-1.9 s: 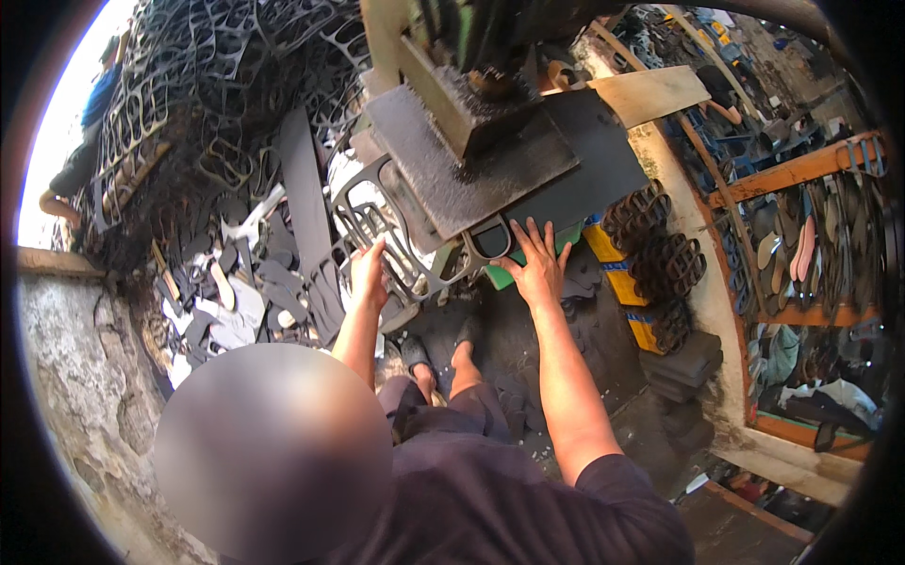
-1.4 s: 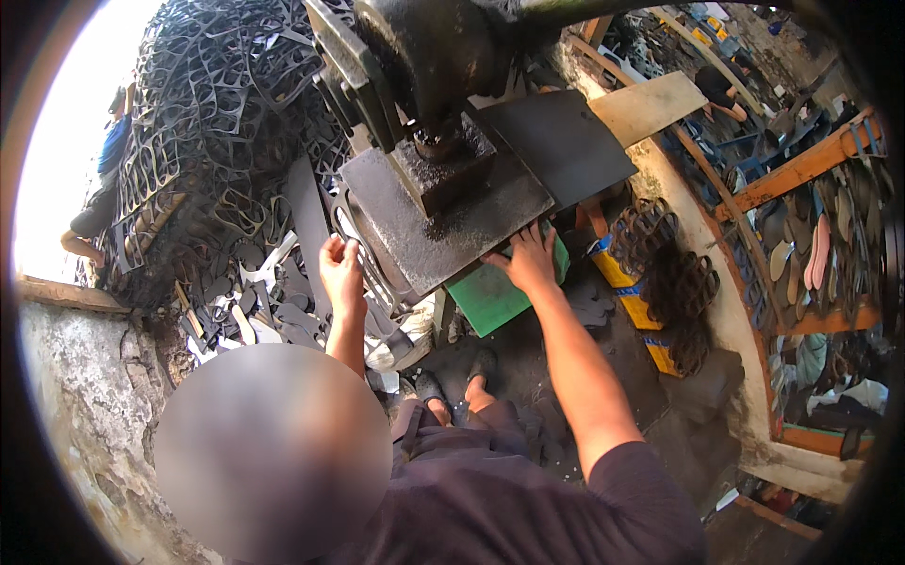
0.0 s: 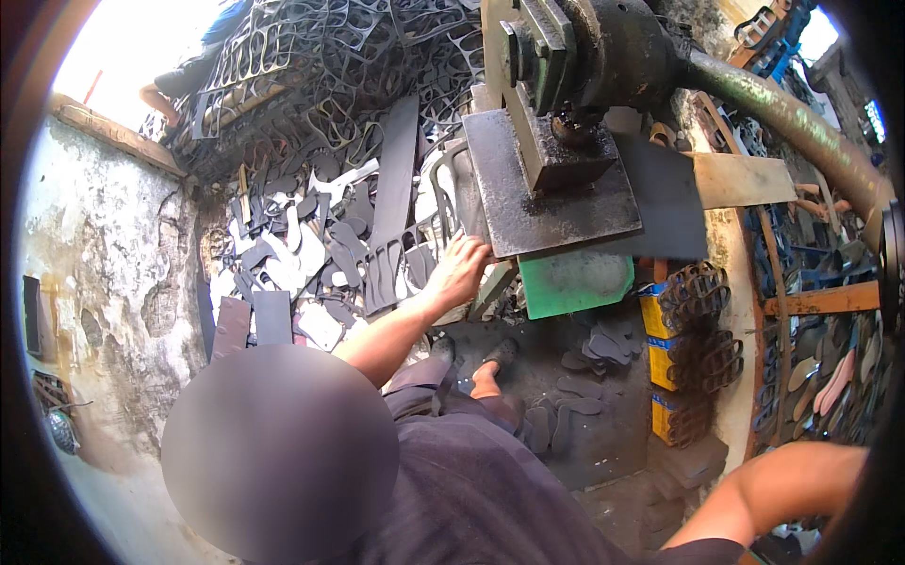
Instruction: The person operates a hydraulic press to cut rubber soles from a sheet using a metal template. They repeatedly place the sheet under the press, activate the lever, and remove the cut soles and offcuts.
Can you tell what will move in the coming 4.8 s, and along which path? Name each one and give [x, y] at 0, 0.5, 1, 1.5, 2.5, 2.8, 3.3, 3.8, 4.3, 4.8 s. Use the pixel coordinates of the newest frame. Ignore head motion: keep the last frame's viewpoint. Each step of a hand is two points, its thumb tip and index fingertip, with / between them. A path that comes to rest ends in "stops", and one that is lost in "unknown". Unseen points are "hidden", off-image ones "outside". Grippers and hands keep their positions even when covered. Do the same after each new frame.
dark rubber sheet with cut-outs: [474, 205] [500, 284] [531, 278] [487, 280] [437, 275] [433, 271] [440, 272] [485, 275] [631, 173] [707, 240]
sole-shaped metal cutting die: hidden [426, 258] [658, 224] [629, 179] stops
sole-shaped metal cutting die: [641, 134] [641, 134] [641, 134] [660, 165] [451, 260] [453, 259] [464, 256] [511, 273] hidden hidden
long metal press lever: [724, 164] [811, 78] [811, 78] [811, 78] [811, 78] [811, 78] [811, 78] [811, 78] [811, 78] [703, 166]
left hand: [474, 270]/[478, 252] [420, 258]/[393, 245] [498, 274]/[470, 254] [443, 274]/[442, 269] [451, 278]/[455, 274] [451, 278]/[454, 273] [458, 273]/[462, 267] [480, 248]/[483, 236] [442, 207]/[439, 201] [876, 284]/[885, 264]

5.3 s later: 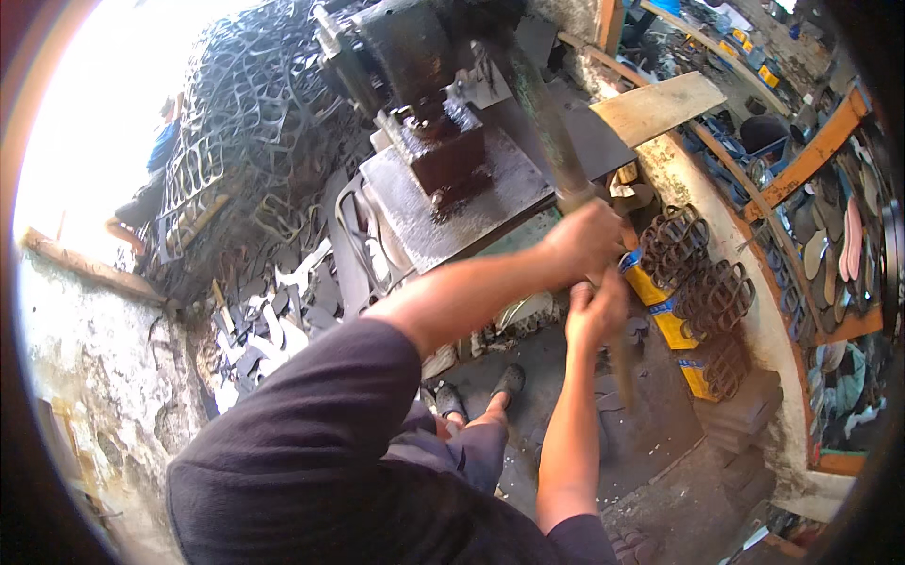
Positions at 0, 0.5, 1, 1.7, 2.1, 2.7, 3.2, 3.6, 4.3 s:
dark rubber sheet with cut-outs: [580, 138] [535, 137] [459, 307] [459, 307] [440, 303] [406, 298] [398, 304] [397, 300] [419, 280]
sole-shaped metal cutting die: [540, 150] [540, 150] [540, 150] [540, 150] [588, 129] [460, 222] [403, 269] [412, 278] [492, 255]
sole-shaped metal cutting die: hidden hidden [410, 309] [458, 220] [568, 134] stops
long metal press lever: [568, 177] [543, 108] outside stops
left hand: [620, 265]/[623, 251] [435, 291]/[438, 270] [426, 284]/[393, 293] [437, 261]/[404, 241] [412, 277]/[396, 274] [390, 292]/[393, 286] [392, 285]/[395, 280] [394, 281]/[390, 270] [392, 261]/[379, 246]

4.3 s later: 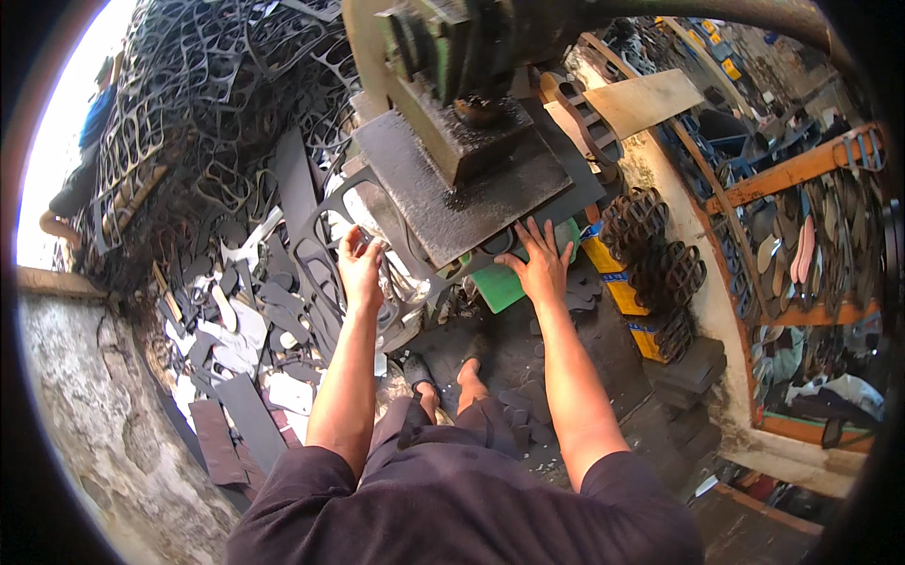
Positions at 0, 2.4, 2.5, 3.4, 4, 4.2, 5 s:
dark rubber sheet with cut-outs: [403, 261] [413, 284] [409, 286] [385, 294] [385, 294] [400, 290] [392, 296]
sole-shaped metal cutting die: [491, 240] [372, 315] [363, 322] [493, 412] [503, 310] [594, 203] [563, 142]
sole-shaped metal cutting die: [587, 124] [587, 124] [587, 124] [587, 124] [587, 124] [587, 124] [590, 175]
dark rubber sole: hidden [381, 311] [373, 317] [522, 390] hidden hidden hidden
left hand: [378, 244]/[358, 225] [380, 310]/[349, 276] [369, 319]/[338, 278] [467, 428]/[492, 377] [517, 307]/[459, 273] [453, 290]/[410, 284] [391, 303]/[389, 293]
right hand: [498, 260]/[519, 227] [483, 315]/[487, 265] [480, 311]/[484, 262] [528, 376]/[520, 373] [504, 363]/[543, 329] [572, 254]/[613, 228] [579, 241]/[594, 215]

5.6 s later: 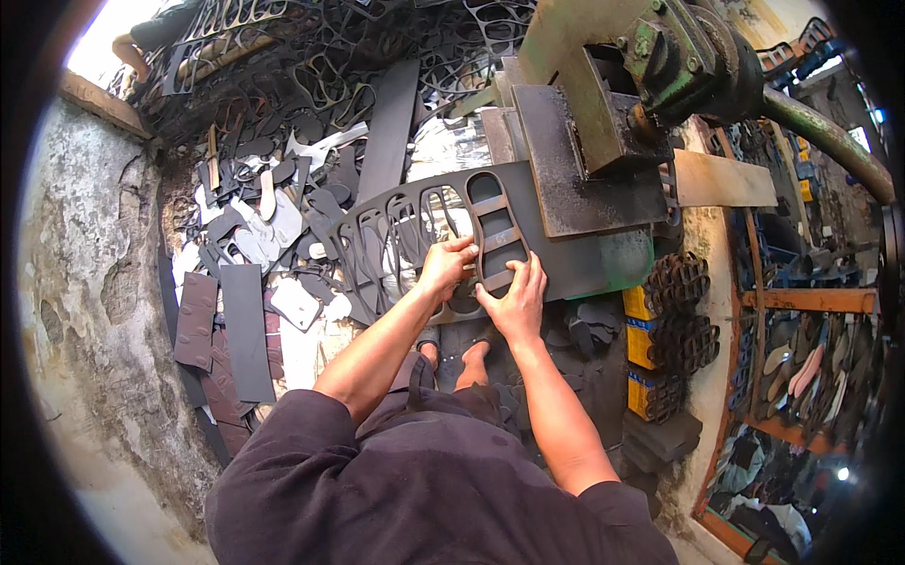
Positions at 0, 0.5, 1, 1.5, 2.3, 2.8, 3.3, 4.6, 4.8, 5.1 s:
dark rubber sheet with cut-outs: [452, 243] [490, 233] [497, 194] [461, 146] [461, 146] [485, 176] [494, 274] stops
sole-shaped metal cutting die: [498, 233] [551, 246] [597, 236] hidden hidden hidden [506, 267] [606, 424] [599, 336] [629, 339]
long metal press lever: [841, 148] [841, 148] [841, 148] [841, 148] [682, 231] [739, 184] [812, 109] stops
dark rubber sole: hidden hidden hidden hidden hidden hidden [474, 264] [570, 387] [545, 423] hidden
left hand: [477, 247]/[478, 238] [521, 220]/[519, 215] [483, 190]/[482, 172] [779, 139]/[783, 107] [662, 321]/[686, 309] [532, 257]/[517, 237] [510, 248]/[472, 232] [535, 383]/[587, 350] [542, 326]/[580, 280] [607, 324]/[595, 259]
right hand: [483, 289]/[514, 263] [559, 291]/[580, 267] [591, 250]/[611, 233] [693, 233]/[699, 236] [650, 318]/[683, 324] unknown

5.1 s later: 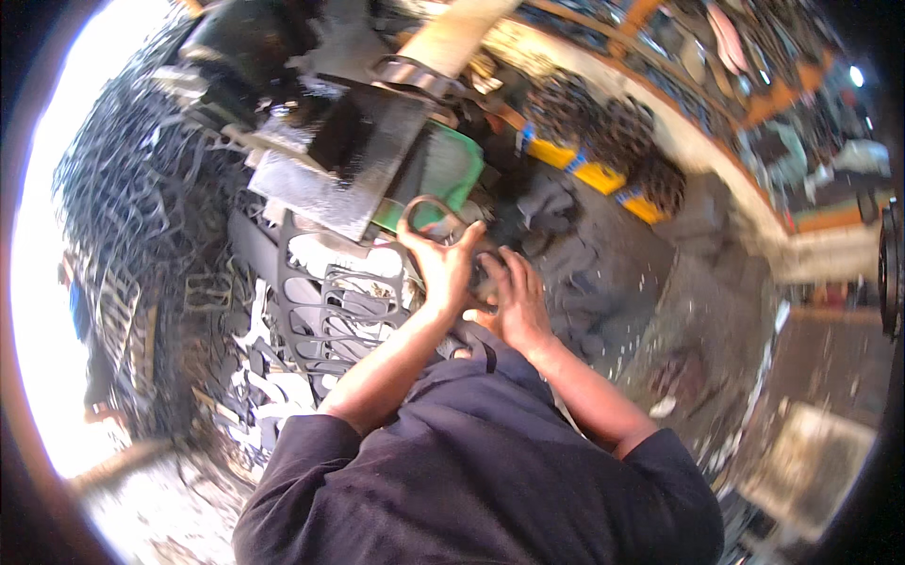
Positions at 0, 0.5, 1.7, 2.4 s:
dark rubber sheet with cut-outs: [339, 290] [336, 272] [367, 287] [373, 280]
sole-shaped metal cutting die: [420, 78] [446, 54] [440, 228] [444, 229]
sole-shaped metal cutting die: [452, 251] [409, 66] stops
left hand: [479, 232]/[414, 206] [424, 251]/[390, 236] [425, 224]/[405, 212] [427, 223]/[409, 209]
right hand: [486, 298]/[509, 256] [455, 80]/[464, 55] [463, 283]/[484, 240] [481, 291]/[491, 250]

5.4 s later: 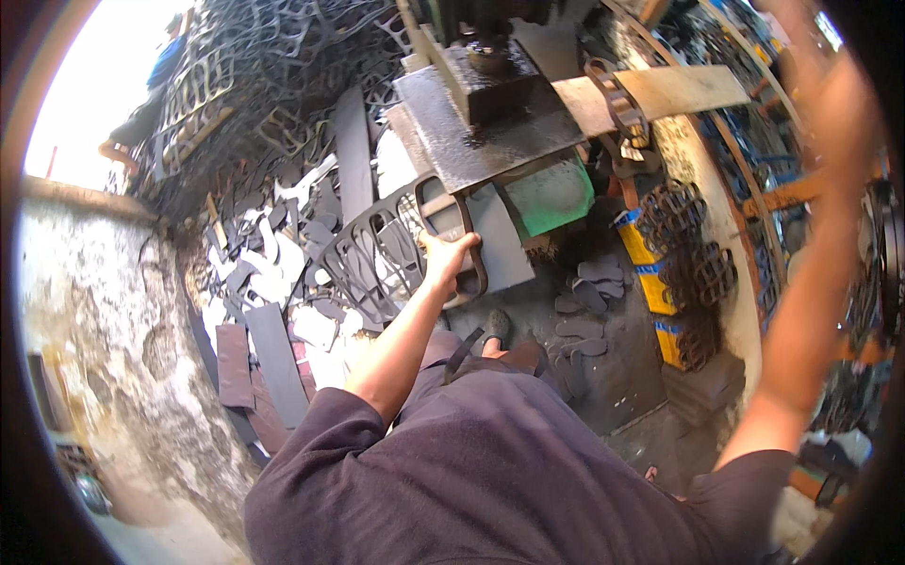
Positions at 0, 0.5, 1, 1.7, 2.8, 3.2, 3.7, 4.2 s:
dark rubber sheet with cut-outs: [403, 247] [425, 252] [429, 269] [595, 318] [522, 241] [341, 311] [331, 335] hidden
sole-shaped metal cutting die: [451, 236] [429, 267] [427, 242] [561, 201] [544, 209] stops
left hand: [486, 235]/[440, 230] [457, 248]/[419, 252] [464, 238]/[427, 226] [532, 244]/[518, 182] [384, 336]/[379, 329] [325, 338]/[315, 326] [279, 383]/[262, 373] [300, 381]/[285, 382]
right hand: [658, 73]/[701, 18] [502, 272]/[507, 245] [501, 294]/[501, 262] [748, 410]/[759, 392] unknown

